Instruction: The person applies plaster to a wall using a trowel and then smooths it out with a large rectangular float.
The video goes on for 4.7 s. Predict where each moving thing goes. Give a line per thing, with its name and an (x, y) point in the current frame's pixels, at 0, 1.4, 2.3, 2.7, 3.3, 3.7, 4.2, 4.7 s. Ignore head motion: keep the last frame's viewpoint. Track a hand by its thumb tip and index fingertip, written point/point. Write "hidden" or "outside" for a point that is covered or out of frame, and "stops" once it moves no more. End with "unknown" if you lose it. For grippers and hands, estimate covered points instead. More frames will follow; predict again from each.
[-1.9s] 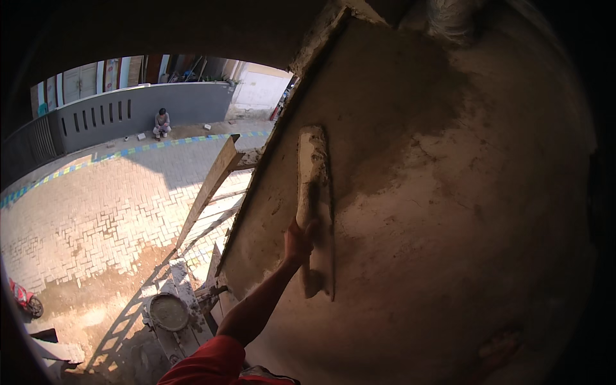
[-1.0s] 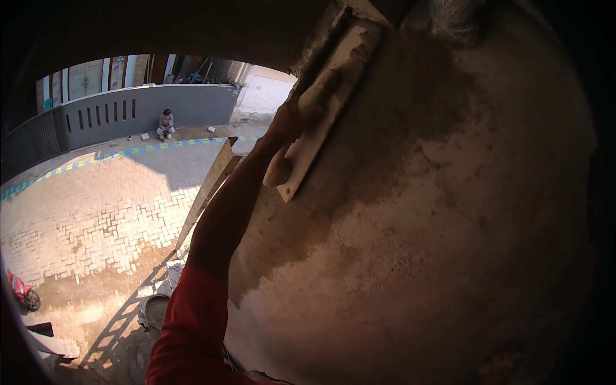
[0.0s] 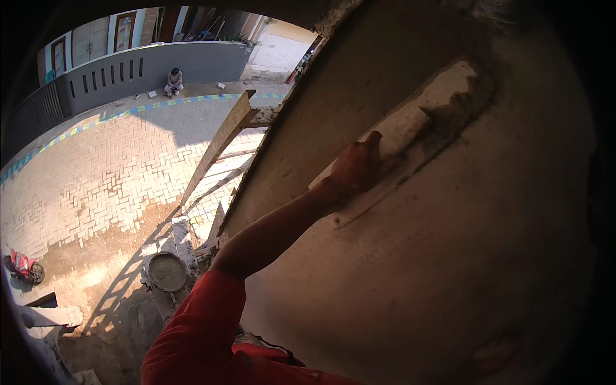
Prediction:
large rectangular wooden float: (404, 140) (333, 248) (332, 248) (369, 185) (360, 202) (343, 216) (332, 223) (397, 168)
left hand: (401, 165)/(376, 145) (335, 262)/(323, 260) (328, 270)/(314, 264) (355, 219)/(338, 205) (350, 228)/(335, 215) (326, 241)/(315, 226) (321, 244)/(310, 229) (387, 197)/(367, 182)
right hand: (510, 350)/(510, 341) (518, 347)/(513, 340) (521, 349)/(528, 334) (519, 350)/(526, 337) (521, 343)/(527, 330) (521, 342)/(528, 328) (513, 334)/(513, 327) (514, 344)/(518, 336)

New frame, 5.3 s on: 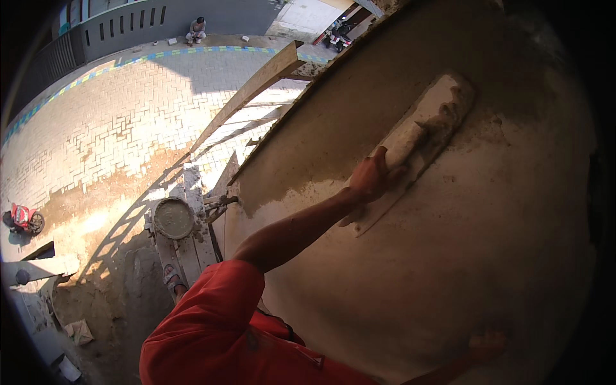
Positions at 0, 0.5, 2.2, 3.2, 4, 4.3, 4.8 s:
large rectangular wooden float: (410, 149) (360, 187) (323, 203) (377, 187) (449, 165) (436, 98) (358, 77)
left hand: (405, 176)/(385, 163) (361, 208)/(347, 205) (321, 196)/(315, 206) (373, 211)/(361, 203) (430, 187)/(417, 160) (423, 113)/(406, 87) (351, 84)/(338, 64)
right hand: (502, 349)/(503, 340) (507, 351)/(505, 341) (500, 356)/(499, 346) (483, 359)/(474, 350) (481, 354)/(476, 345) (482, 354)/(479, 345) (489, 360)/(487, 348)

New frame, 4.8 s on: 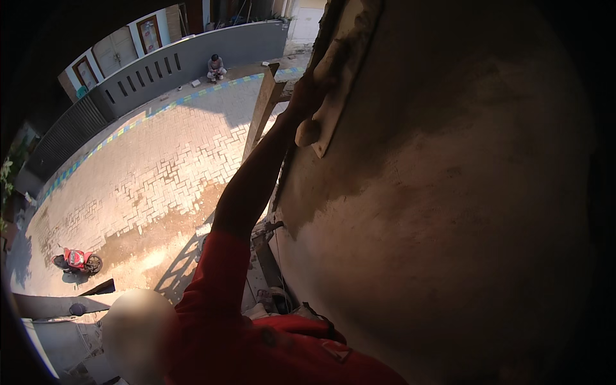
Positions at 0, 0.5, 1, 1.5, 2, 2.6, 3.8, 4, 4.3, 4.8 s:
large rectangular wooden float: (337, 72) (328, 167) (333, 259) (317, 221) (341, 185) (403, 113) (330, 114) (323, 148) (337, 222) (314, 269)
left hand: (330, 83)/(312, 67) (321, 184)/(312, 177) (333, 256)/(334, 262) (312, 215)/(314, 225) (340, 182)/(334, 194) (406, 127)/(379, 126) (328, 129)/(312, 121) (316, 168)/(305, 161) (334, 239)/(323, 237) (318, 273)/(315, 278)

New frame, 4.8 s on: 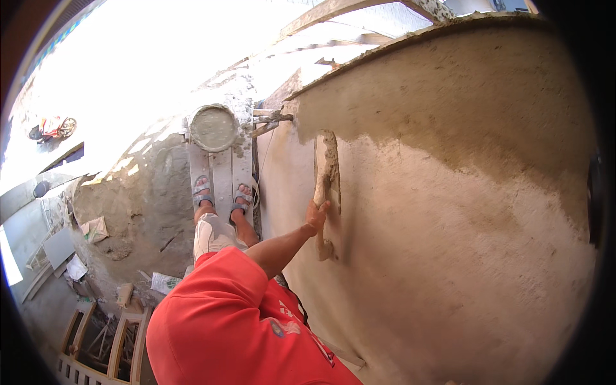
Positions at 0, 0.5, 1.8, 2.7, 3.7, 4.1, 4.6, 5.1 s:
large rectangular wooden float: (326, 194) (253, 174) (201, 187) (199, 181) (300, 152) (357, 155) (361, 176) (385, 158)
metal trowel with wooden handle: hidden (334, 210) (228, 142) (250, 129) (492, 317) (483, 374) (486, 369) (489, 369)
left hand: (329, 201)/(322, 203) (249, 174)/(250, 175) (196, 189)/(201, 190) (195, 179)/(199, 176) (297, 157)/(296, 160) (357, 153)/(350, 160) (364, 168)/(355, 176) (387, 168)/(373, 174)
right hand: outside/(476, 384) (335, 228)/(340, 217) (236, 148)/(238, 142) (262, 152)/(269, 141) (476, 314)/(484, 315) (480, 378)/(482, 369) (478, 377)/(484, 363) (481, 378)/(479, 364)

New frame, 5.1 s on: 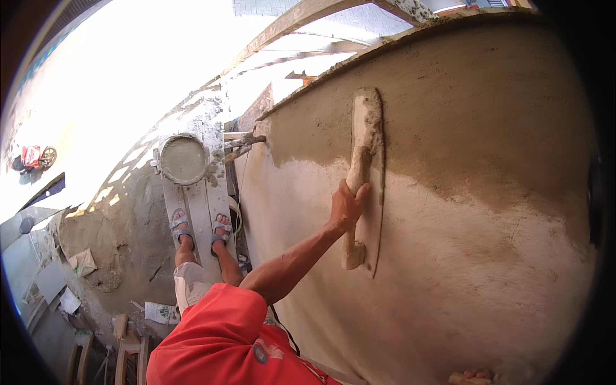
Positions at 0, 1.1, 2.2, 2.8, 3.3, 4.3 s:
large rectangular wooden float: (365, 181) (377, 217) (374, 228) (334, 220) (338, 208) (371, 184)
metal trowel with wooden handle: (493, 379) (480, 376) (474, 377) (463, 374) (472, 375) (489, 377)
left hand: (368, 193)/(354, 199) (376, 233)/(359, 233) (376, 238)/(358, 234) (329, 205)/(326, 216) (339, 206)/(330, 212) (375, 190)/(359, 194)
right hand: outside/(482, 376) outside/(498, 372) outside/(492, 375) outside/(488, 373) outside/(479, 374) outside/(482, 373)

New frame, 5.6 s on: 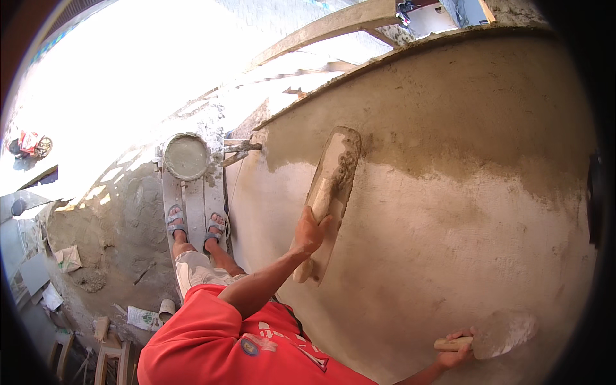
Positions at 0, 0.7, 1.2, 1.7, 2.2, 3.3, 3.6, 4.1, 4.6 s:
large rectangular wooden float: (327, 202) (252, 180) (239, 179) (220, 183) (239, 179) (375, 179) (364, 160) (441, 167) (456, 89)
metal trowel with wooden handle: (483, 339) (316, 221) (327, 187) (352, 156) (400, 169) (483, 357) stops
left hand: (331, 216)/(315, 214) (257, 191)/(237, 180) (248, 198)/(225, 183) (223, 201)/(202, 186) (237, 193)/(218, 184) (371, 195)/(357, 189) (368, 159)/(356, 167) (428, 189)/(410, 172) (442, 100)/(425, 80)
right hand: (464, 344)/(467, 332) (319, 251)/(325, 234) (333, 216)/(339, 199) (343, 181)/(354, 168) (388, 189)/(384, 183) (472, 360)/(488, 349) stops

